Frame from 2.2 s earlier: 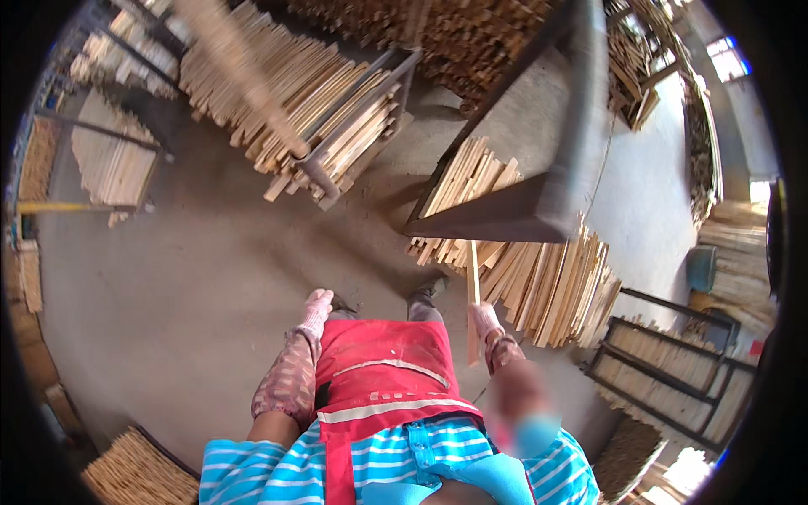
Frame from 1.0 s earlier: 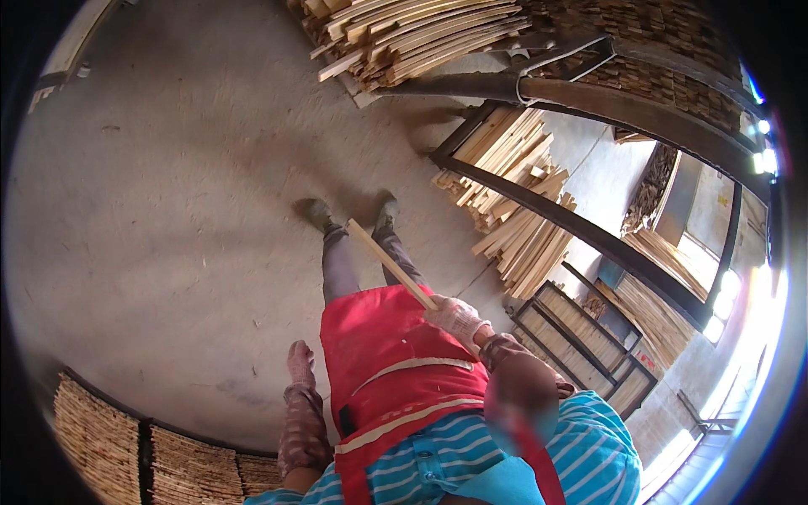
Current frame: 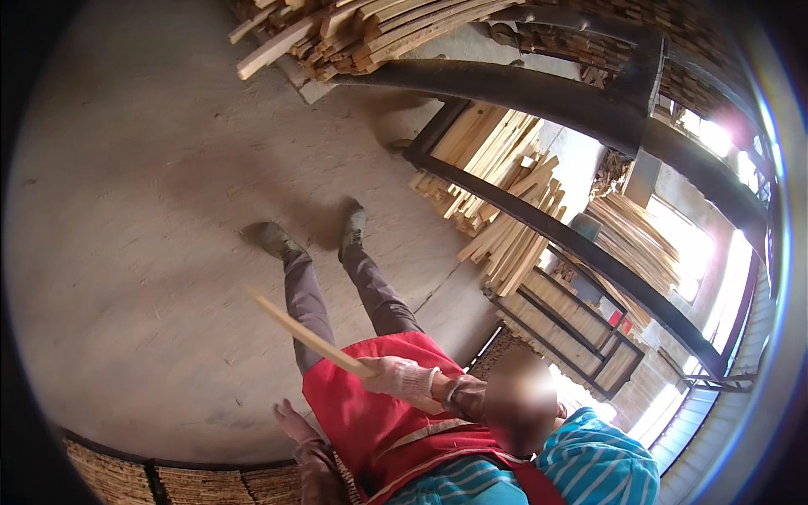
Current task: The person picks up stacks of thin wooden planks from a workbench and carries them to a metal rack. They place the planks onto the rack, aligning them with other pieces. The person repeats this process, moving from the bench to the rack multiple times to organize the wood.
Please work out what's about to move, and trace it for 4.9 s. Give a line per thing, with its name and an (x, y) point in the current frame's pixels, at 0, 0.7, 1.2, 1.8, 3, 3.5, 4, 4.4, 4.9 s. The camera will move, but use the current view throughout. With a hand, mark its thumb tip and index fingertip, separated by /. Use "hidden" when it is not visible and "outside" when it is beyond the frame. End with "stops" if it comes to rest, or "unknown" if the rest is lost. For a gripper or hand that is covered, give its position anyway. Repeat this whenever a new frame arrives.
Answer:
single thin wooden plank: (341, 359) (321, 364) (302, 373) (460, 342) (545, 302) (526, 302) (524, 299) (525, 299) (518, 301)
left hand: (285, 400)/(273, 403) (296, 357)/(298, 348) (274, 376)/(298, 364) (481, 338)/(474, 345) (561, 295)/(558, 290) (531, 301)/(525, 291) (529, 296)/(525, 287) (529, 295)/(524, 286) (523, 297)/(516, 290)
right hand: (364, 386)/(355, 366) (359, 395)/(347, 383) (356, 411)/(336, 393) (478, 390)/(472, 378) (529, 282)/(527, 278) (514, 254)/(511, 255) (515, 256)/(515, 256) (516, 256)/(515, 256) (512, 256)/(508, 256)

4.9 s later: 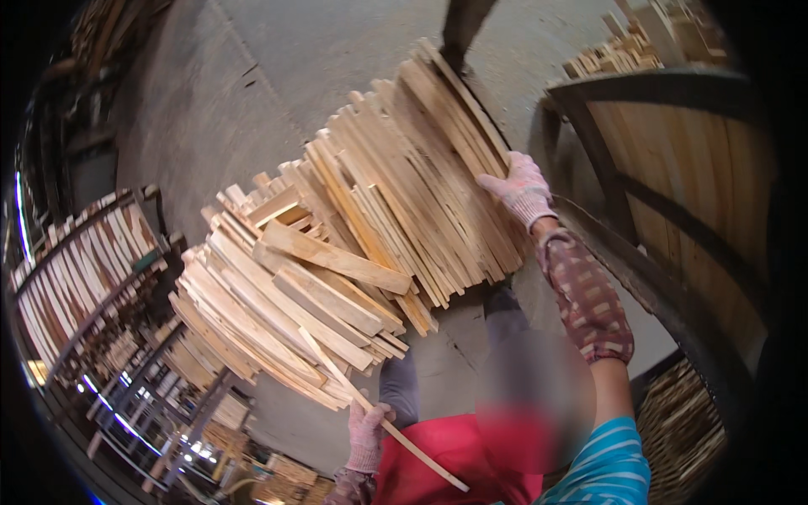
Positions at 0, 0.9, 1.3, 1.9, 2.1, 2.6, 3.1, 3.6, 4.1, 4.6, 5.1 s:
single thin wooden plank: (376, 415) (339, 443) (315, 412) (255, 371) (271, 330) (267, 303) stops
bundle of thin wooden planks: (217, 338) (217, 338) (217, 338) (217, 338) (217, 338) (217, 338) (217, 336) (199, 361) (252, 351) (441, 178) (459, 142)
left hand: (377, 408)/(366, 392) (354, 430)/(346, 420) (303, 418)/(299, 404) (247, 389)/(251, 382) (253, 378)/(252, 377) (227, 335)/(222, 336) (229, 344)/(225, 341) (221, 376)/(215, 371) (302, 376)/(267, 335) (464, 218)/(416, 192) (479, 194)/(449, 165)
right hand: (483, 180)/(512, 158) (417, 354)/(423, 326) (333, 455)/(323, 420) (260, 403)/(263, 392) (261, 368)/(270, 362) (229, 346)/(231, 330) (232, 353)/(234, 333) (223, 382)/(219, 359) (318, 394)/(331, 352) (495, 200)/(496, 162) (513, 171)/(537, 153)

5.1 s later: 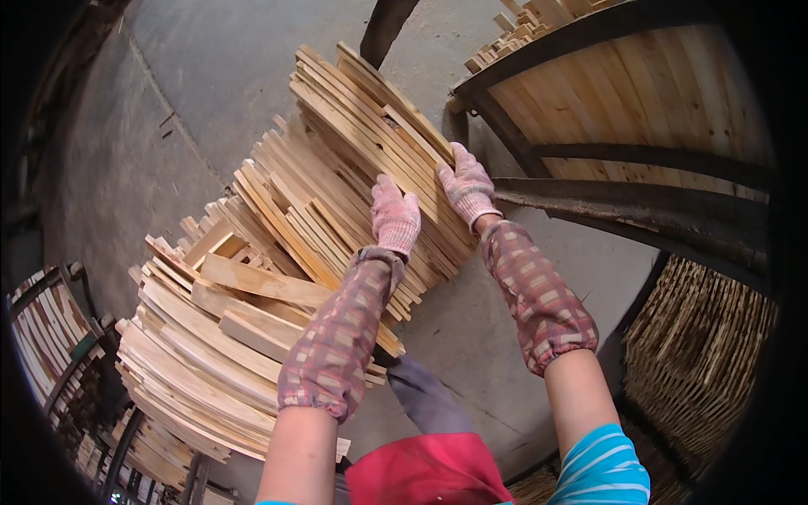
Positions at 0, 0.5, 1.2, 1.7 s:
left hand: (413, 194)/(377, 174) (440, 255)/(423, 231) (455, 413)/(442, 393) (456, 413)/(442, 396)
right hand: (440, 166)/(457, 146) (464, 280)/(486, 250) (422, 123)/(436, 109) (435, 210)/(449, 179)

